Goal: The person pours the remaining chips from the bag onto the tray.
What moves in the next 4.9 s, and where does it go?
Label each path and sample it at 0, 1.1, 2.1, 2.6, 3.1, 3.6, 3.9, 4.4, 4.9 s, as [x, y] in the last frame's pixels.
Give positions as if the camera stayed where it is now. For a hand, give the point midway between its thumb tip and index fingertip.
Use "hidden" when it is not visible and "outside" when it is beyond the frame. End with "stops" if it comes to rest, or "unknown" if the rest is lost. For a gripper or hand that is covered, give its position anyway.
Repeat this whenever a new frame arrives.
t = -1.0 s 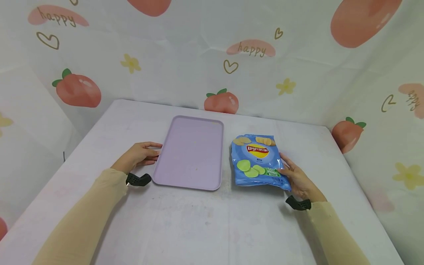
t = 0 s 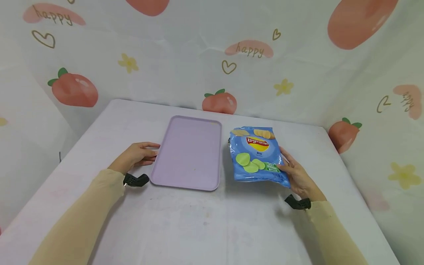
blue Lay's chip bag: [257, 155] [242, 151] [226, 147] [221, 149] [217, 152] stops
right hand: [277, 156] [264, 150] [249, 143] [242, 145] [238, 145] stops

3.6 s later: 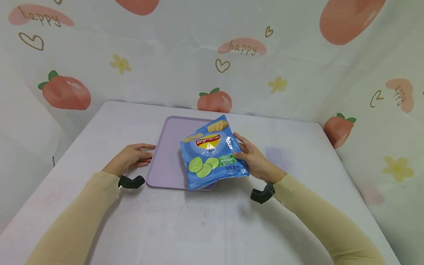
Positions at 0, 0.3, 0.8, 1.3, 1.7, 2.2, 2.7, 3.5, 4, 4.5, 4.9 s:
blue Lay's chip bag: [212, 153] [212, 153] [212, 153] [213, 152] [212, 152] [212, 151] [212, 151] [209, 148] [208, 146] [211, 142] [212, 141]

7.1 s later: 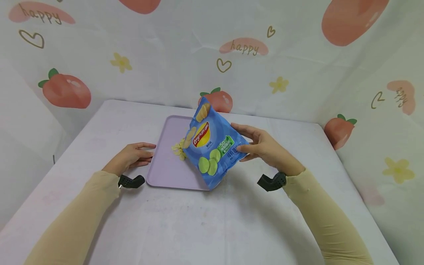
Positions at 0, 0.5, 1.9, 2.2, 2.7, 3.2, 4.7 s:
blue Lay's chip bag: [211, 144] [213, 144] [243, 121] [248, 122] [252, 130] [250, 143] [247, 150]
right hand: [232, 137] [235, 137] [273, 131] [276, 134] [278, 143] [274, 153] [268, 163]

